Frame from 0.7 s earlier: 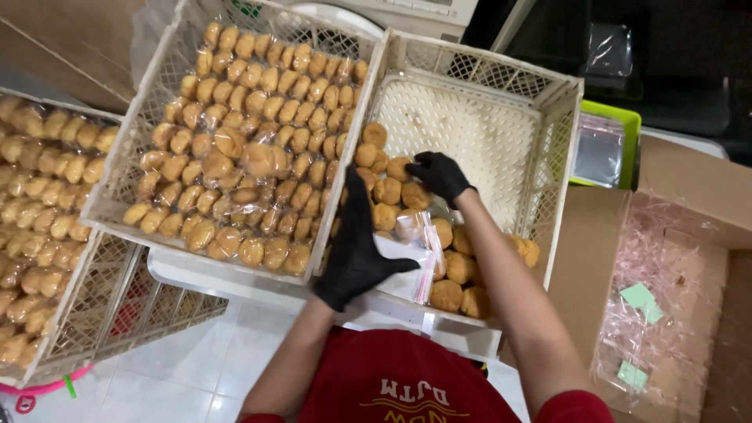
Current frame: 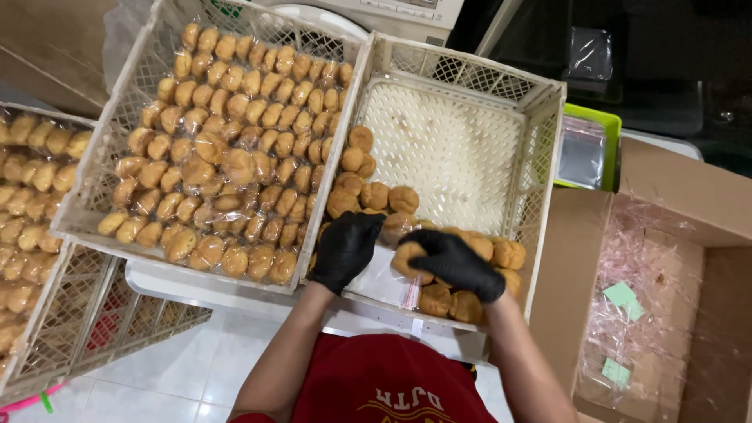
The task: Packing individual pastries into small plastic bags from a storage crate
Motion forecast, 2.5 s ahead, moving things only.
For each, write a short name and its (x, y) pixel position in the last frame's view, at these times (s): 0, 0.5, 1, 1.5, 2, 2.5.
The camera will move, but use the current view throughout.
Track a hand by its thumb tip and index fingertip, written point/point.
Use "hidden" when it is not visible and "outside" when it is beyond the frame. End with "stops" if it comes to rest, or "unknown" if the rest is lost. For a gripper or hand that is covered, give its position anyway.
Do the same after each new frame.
round golden pastry: (411, 261) (432, 229) (419, 237) (411, 274) (404, 269) (420, 285)
small clear plastic bag: hidden (408, 234) (412, 238) (419, 267) (413, 266) (422, 277)
left hand: (380, 227)/(381, 221) (403, 240)/(403, 234) (416, 252)/(404, 229) (426, 271)/(431, 257) (424, 274)/(422, 249) (435, 273)/(433, 240)
right hand: (401, 260)/(395, 236) (433, 226)/(449, 207) (433, 245)/(438, 227) (444, 264)/(438, 258) (427, 268)/(427, 263) (432, 249)/(443, 238)

